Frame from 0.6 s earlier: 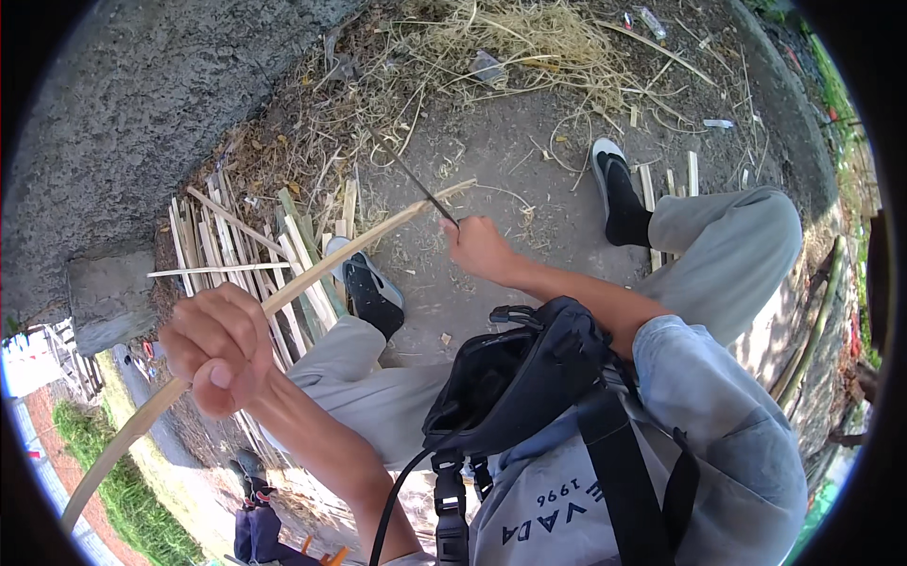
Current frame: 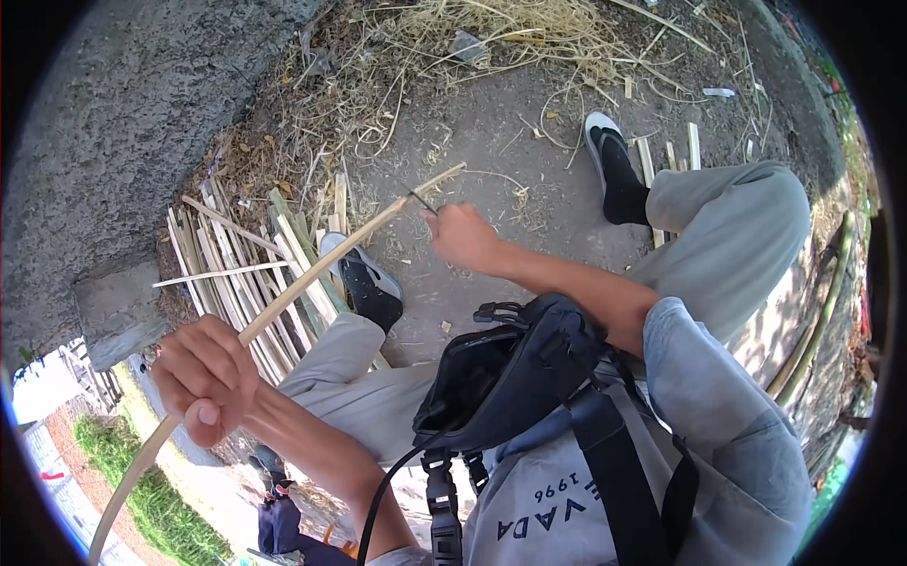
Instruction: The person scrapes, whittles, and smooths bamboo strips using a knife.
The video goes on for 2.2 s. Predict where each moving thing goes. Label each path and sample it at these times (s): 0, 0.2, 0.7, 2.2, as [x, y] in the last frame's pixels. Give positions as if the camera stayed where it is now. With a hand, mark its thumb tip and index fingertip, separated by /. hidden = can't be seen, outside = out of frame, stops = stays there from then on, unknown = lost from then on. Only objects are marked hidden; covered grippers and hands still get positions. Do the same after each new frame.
knife with a long dark blade: [422, 202] [404, 188] [444, 190] [435, 181]
left hand: [213, 395]/[199, 403] [237, 410]/[216, 411] [223, 387]/[206, 389] [251, 396]/[227, 399]
right hand: [422, 218]/[443, 233] [431, 221]/[452, 238] [443, 198]/[462, 218] [451, 205]/[467, 219]

